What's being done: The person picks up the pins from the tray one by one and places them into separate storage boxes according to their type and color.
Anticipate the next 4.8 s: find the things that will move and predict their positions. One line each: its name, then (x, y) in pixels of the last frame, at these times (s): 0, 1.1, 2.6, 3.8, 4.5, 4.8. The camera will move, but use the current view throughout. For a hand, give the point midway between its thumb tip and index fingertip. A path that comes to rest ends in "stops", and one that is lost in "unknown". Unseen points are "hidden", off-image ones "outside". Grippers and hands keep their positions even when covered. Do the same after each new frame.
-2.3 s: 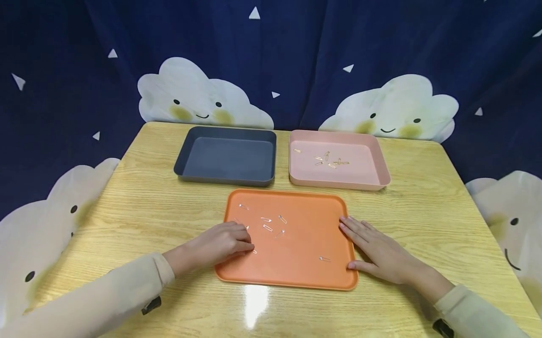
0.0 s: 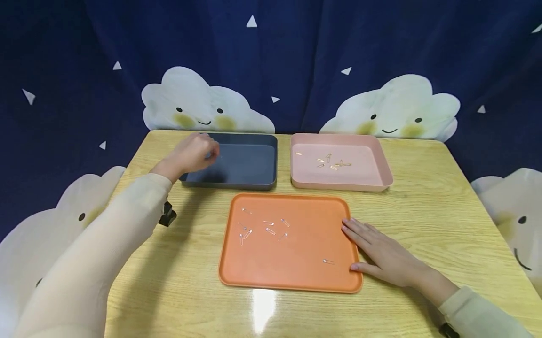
left hand: (217, 157) (234, 167) (243, 241) (240, 229) (229, 188) (224, 174)

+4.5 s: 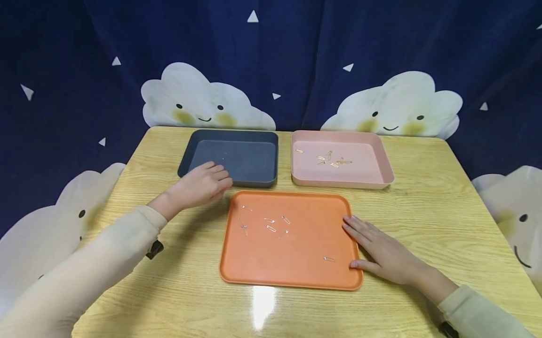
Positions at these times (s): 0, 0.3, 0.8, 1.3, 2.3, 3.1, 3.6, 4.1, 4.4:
left hand: (230, 186) (224, 172) (218, 152) (218, 146) (223, 153) (245, 209) (248, 211) (250, 205) (249, 204)

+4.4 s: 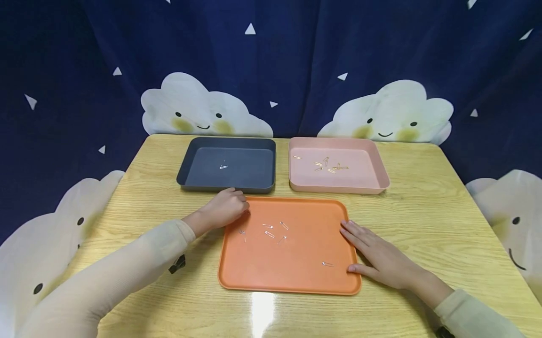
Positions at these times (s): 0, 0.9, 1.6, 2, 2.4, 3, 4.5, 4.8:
silver safety pin: hidden hidden hidden hidden (236, 145) (242, 156) stops
left hand: (248, 209) (238, 198) (229, 169) (225, 152) (233, 144) (238, 151) (246, 228) (246, 224)

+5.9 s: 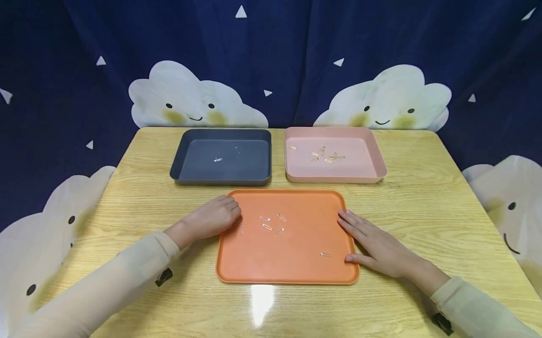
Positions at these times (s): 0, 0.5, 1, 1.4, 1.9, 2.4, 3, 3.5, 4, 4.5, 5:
silver safety pin: (232, 208) (224, 192) (217, 176) (215, 156) (216, 148) (213, 154) stops
left hand: (239, 213) (232, 197) (218, 172) (215, 153) (215, 145) (216, 148) (225, 177) (242, 219) (246, 226) (244, 221) (240, 205)

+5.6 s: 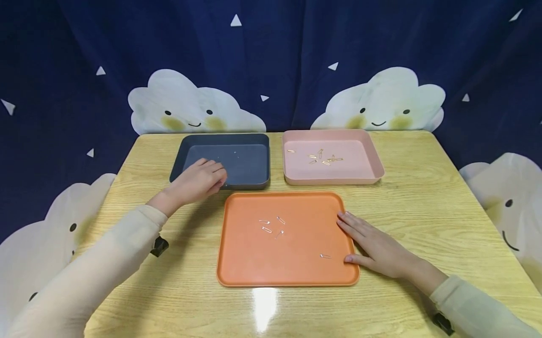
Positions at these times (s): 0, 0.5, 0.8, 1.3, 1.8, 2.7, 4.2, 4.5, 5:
silver safety pin: (267, 230) (267, 230) (267, 230) (267, 230) (267, 230) hidden hidden hidden (221, 170)
left hand: (223, 184) (216, 159) (216, 150) (225, 155) (251, 199) (267, 234) (250, 203) (240, 192) (222, 169)

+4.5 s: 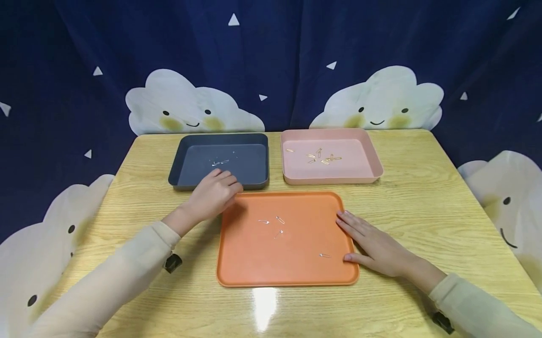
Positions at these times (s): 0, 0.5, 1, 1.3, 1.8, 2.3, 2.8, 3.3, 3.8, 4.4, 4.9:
silver safety pin: hidden (220, 170) (219, 153) hidden hidden hidden (225, 154) stops
left hand: (240, 192) (221, 169) (218, 152) (221, 145) (224, 141) (240, 166) (262, 203) (267, 221) (264, 222) stops

